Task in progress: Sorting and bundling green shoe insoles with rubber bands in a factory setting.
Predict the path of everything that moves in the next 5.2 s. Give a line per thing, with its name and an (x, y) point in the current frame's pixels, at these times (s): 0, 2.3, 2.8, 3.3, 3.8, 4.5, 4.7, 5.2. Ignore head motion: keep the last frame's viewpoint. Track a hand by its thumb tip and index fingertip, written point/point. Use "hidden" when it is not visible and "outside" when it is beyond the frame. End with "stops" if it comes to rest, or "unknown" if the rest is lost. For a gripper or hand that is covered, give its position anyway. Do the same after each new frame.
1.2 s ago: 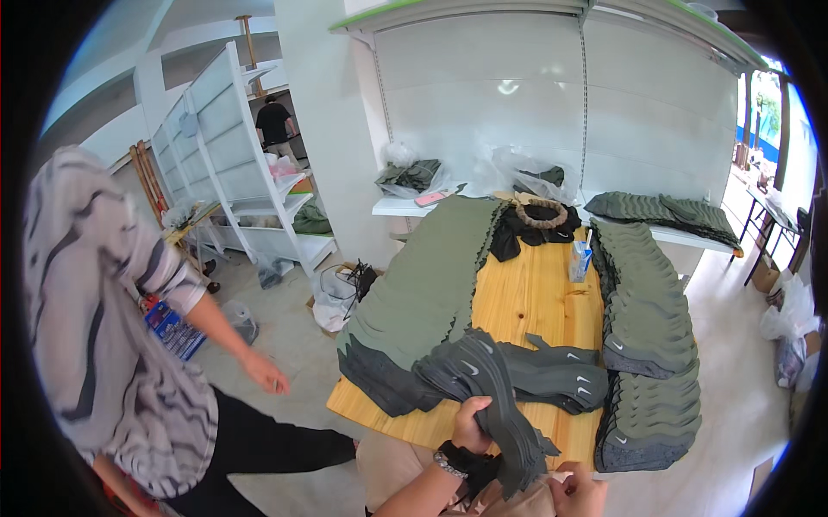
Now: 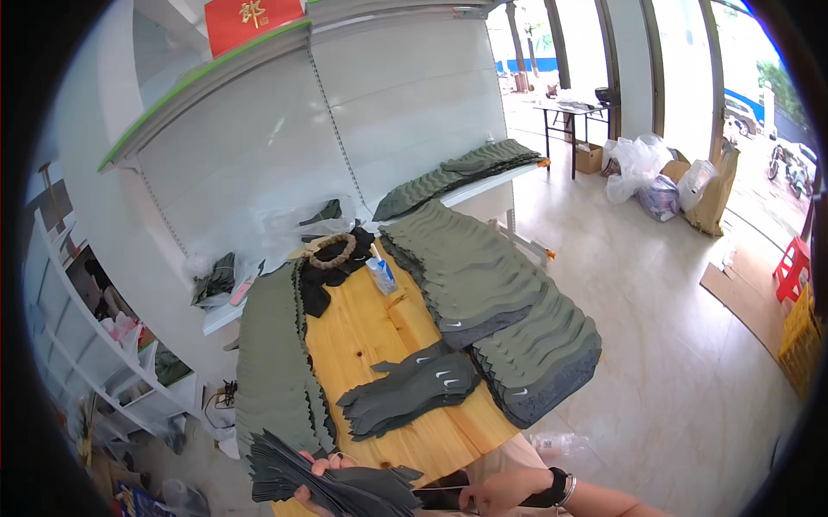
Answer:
thick stack of dark gray logo strips: (339, 486) (391, 463) (375, 460) (367, 456) (365, 455) (376, 460) stops
left hand: (306, 500)/(305, 463) (367, 461)/(379, 444) (372, 475)/(391, 462) (366, 474)/(389, 462) (375, 477)/(394, 465) stops
right hand: (477, 516)/(462, 504) (541, 506)/outside (459, 453)/(441, 446) (453, 457)/(443, 446) (453, 457)/(443, 445) (440, 453)/(420, 433) (393, 477)/(391, 437) (392, 486)/(389, 447)

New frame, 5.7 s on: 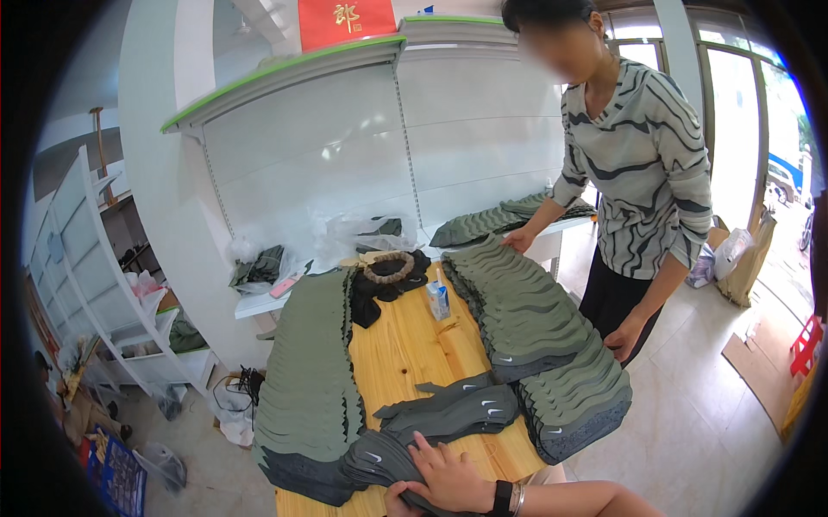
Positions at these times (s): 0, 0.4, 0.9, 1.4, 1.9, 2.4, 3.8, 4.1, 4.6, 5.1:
small stack of dark gray logo strips: (450, 410) (450, 410) (439, 415) (442, 420) (429, 386) (419, 357) stops
left hand: (398, 484)/(416, 487) (397, 482)/(415, 485) (398, 487)/(416, 469) (404, 488)/(417, 463) (404, 492)/(419, 469) (411, 490)/(432, 475) (401, 491)/(412, 468) (406, 491)/(416, 468) stops
right hand: (412, 487)/(416, 451) (414, 487)/(414, 450) (446, 446)/(432, 390) (461, 453)/(426, 396) (442, 413)/(419, 373) (426, 381)/(401, 338) outside/(415, 460) outside/(419, 462) stops

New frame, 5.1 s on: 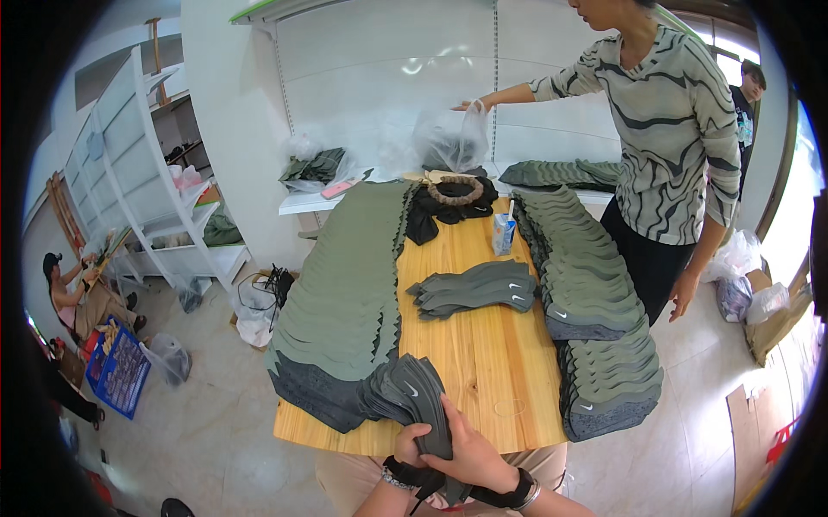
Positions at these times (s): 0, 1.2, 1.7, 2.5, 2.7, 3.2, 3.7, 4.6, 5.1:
right hand: (428, 464)/(449, 401) (464, 443)/(463, 411) (451, 461)/(461, 417) (448, 460)/(459, 423) stops

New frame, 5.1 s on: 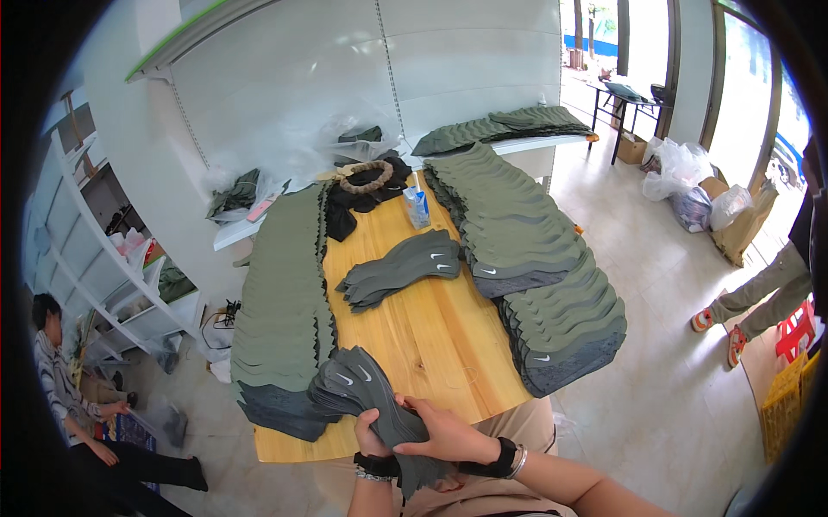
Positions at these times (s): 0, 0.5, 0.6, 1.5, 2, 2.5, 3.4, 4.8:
thick stack of dark gray logo strips: (380, 406) (369, 408) (367, 408) (375, 403) (396, 406) (336, 382) (344, 275) (374, 278)
left hand: (371, 415)/(393, 401) (370, 416)/(392, 401) (366, 417)/(390, 400) (387, 411)/(395, 387) (399, 410)/(412, 393) (398, 402)/(426, 393) (434, 405)/(440, 399) (432, 410)/(440, 408)
right hand: (398, 453)/(405, 401) (399, 456)/(402, 394) (398, 455)/(401, 390) (417, 444)/(415, 375) (433, 446)/(425, 421) (435, 394)/(424, 365) (408, 289)/(400, 264) (396, 273)/(411, 246)

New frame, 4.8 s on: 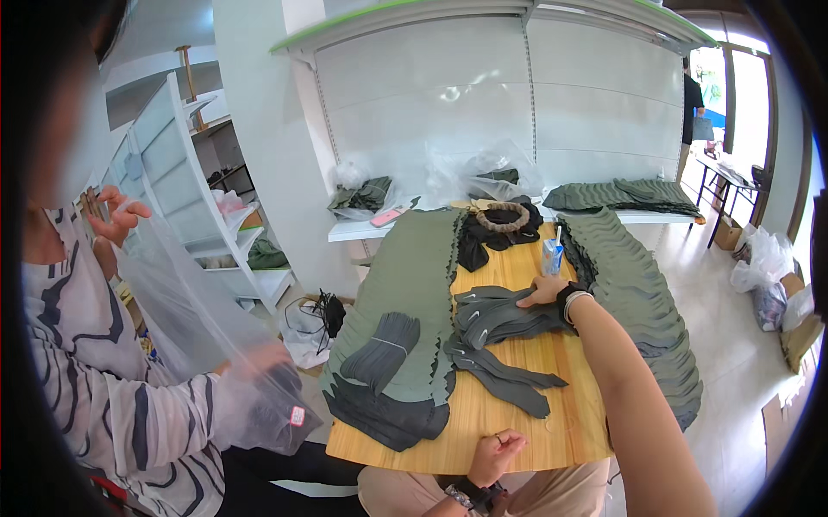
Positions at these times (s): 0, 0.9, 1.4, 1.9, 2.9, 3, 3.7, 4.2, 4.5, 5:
thick stack of dark gray logo strips: (511, 315) (506, 331) stops
left hand: (522, 445)/(528, 446) (521, 442)/(526, 445) (520, 440)/(525, 445) (520, 420)/(530, 415) (533, 447)/(535, 452) (534, 447)/(535, 452) (525, 450)/(529, 453) (522, 446)/(526, 452) (520, 444)/(523, 449) (521, 441)/(525, 445)
right hand: (519, 314)/(534, 292) (501, 401)/(516, 373) (508, 391)/(515, 378) (515, 358)/(522, 352) (536, 336)/(535, 327) (535, 335)/(535, 326) (527, 355)/(532, 352) (522, 354)/(527, 349) (536, 325)/(540, 326) (544, 330)/(540, 332)

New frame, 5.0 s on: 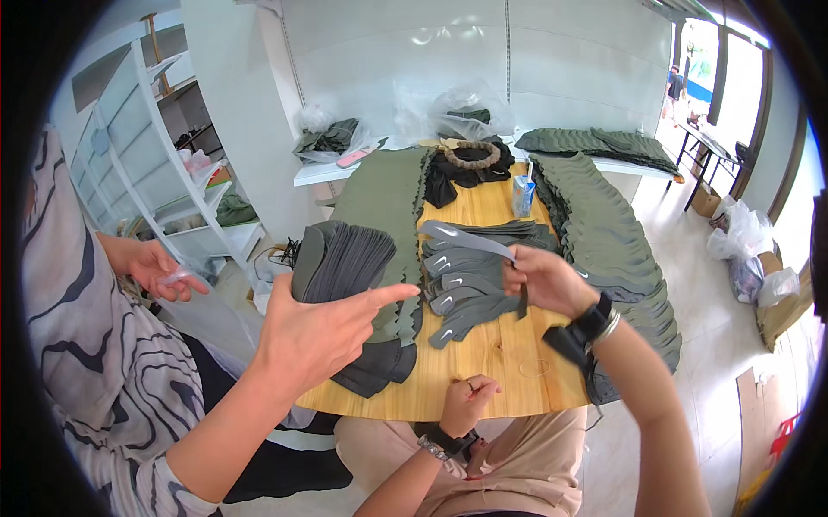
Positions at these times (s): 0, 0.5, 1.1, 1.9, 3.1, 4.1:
single dark gray logo strip: (485, 246) (529, 352) (527, 363) (535, 364) (495, 281) hidden
left hand: (496, 389)/(499, 393) (483, 383)/(496, 385) (473, 373)/(483, 383) (480, 379)/(487, 386) stops
right hand: (517, 266)/(512, 268) (537, 326)/(529, 355) (518, 363)/(515, 363) (528, 364)/(527, 358) (519, 286)/(510, 274) (488, 294)/(485, 266)

